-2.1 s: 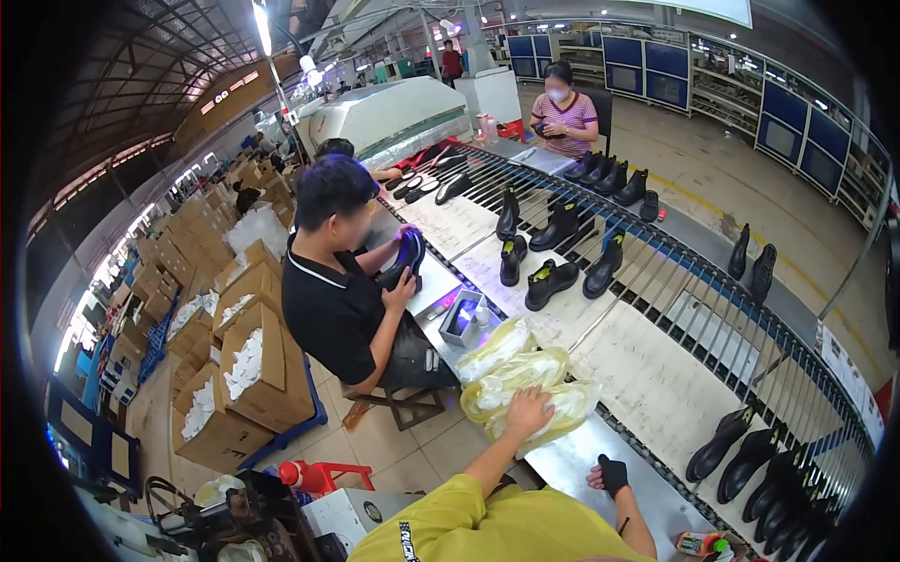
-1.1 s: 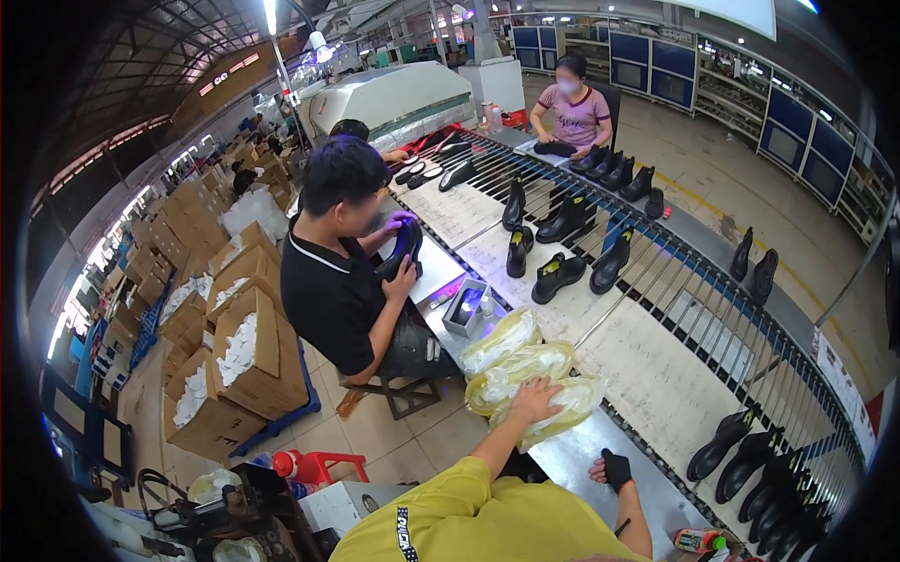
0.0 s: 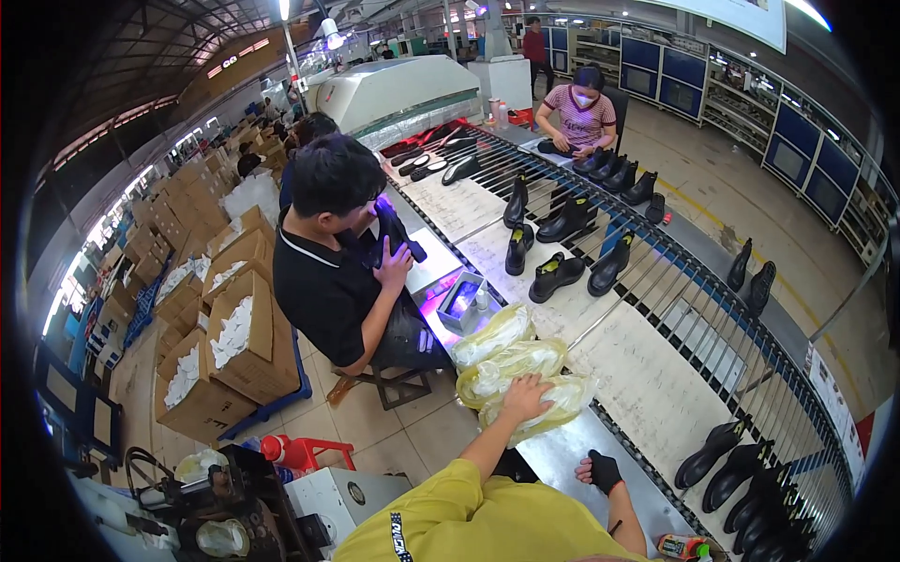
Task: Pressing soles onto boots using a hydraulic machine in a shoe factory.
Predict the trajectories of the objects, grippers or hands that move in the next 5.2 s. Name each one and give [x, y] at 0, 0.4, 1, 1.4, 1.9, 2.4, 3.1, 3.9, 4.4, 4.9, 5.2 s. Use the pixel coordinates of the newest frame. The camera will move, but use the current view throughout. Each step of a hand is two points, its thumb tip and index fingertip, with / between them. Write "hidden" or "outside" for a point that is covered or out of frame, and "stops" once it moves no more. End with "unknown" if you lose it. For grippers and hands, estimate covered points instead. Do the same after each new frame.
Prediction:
right hand: [591, 451]/[582, 464] [591, 451]/[581, 463] [590, 450]/[581, 462] [590, 449]/[581, 462] [589, 449]/[580, 460] [589, 447]/[579, 460] [587, 446]/[578, 459] [581, 452]/[572, 459] [548, 482]/[540, 474] [564, 491]/[554, 486] [553, 481]/[545, 472]

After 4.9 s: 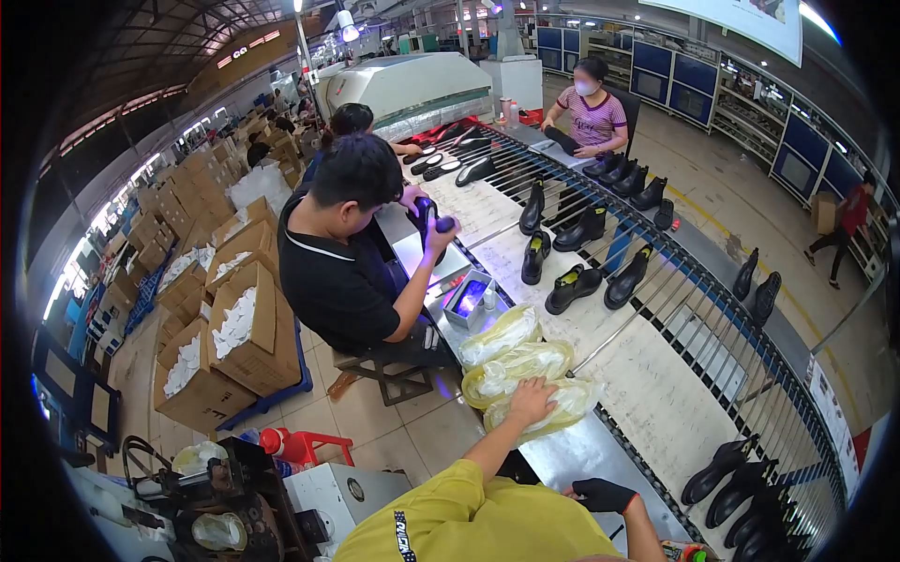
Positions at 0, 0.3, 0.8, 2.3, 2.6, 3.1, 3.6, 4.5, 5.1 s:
right hand: [572, 503]/[563, 498] [563, 493]/[554, 484] [567, 495]/[555, 488] [601, 482]/[590, 468] [642, 446]/[631, 450] [630, 463]/[614, 474] stops

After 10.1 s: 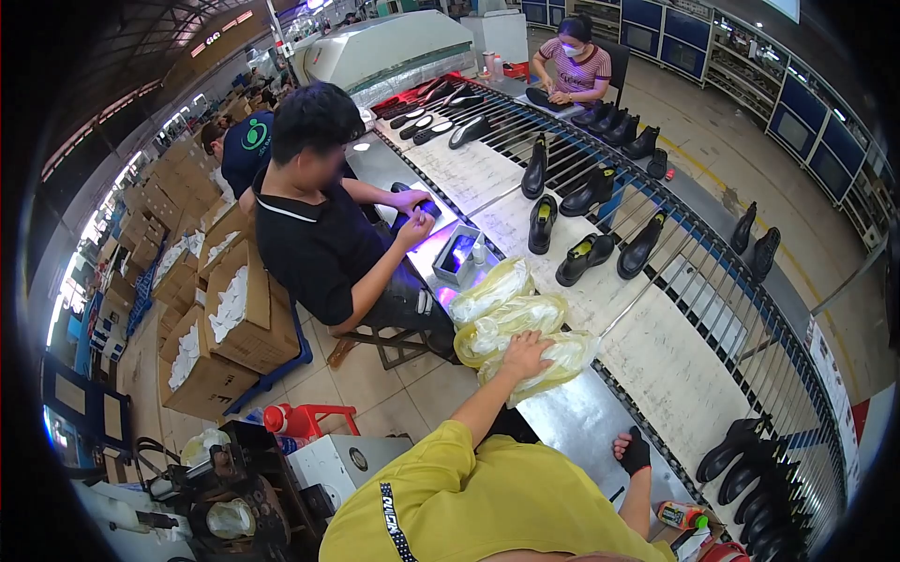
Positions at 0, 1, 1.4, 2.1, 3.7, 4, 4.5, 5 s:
right hand: [636, 427]/[621, 435] [636, 426]/[620, 434] [635, 425]/[621, 433] [634, 424]/[619, 432] [619, 417]/[601, 424] [627, 427]/[611, 436] [631, 429]/[617, 438] [633, 428]/[619, 437]

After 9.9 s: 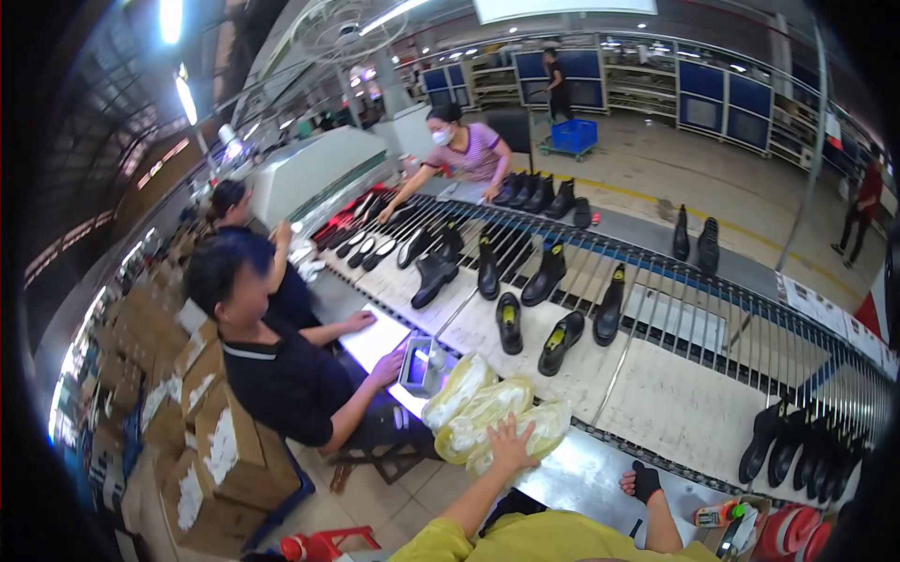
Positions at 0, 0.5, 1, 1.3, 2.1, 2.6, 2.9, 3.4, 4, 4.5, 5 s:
right hand: [635, 461]/[623, 476] [637, 466]/[625, 479] [630, 460]/[620, 473] [633, 463]/[621, 477] [635, 460]/[626, 474] [634, 461]/[623, 476] [634, 462]/[623, 476] [632, 462]/[621, 477] [632, 463]/[621, 477] [613, 454]/[601, 470] [609, 430]/[606, 445]

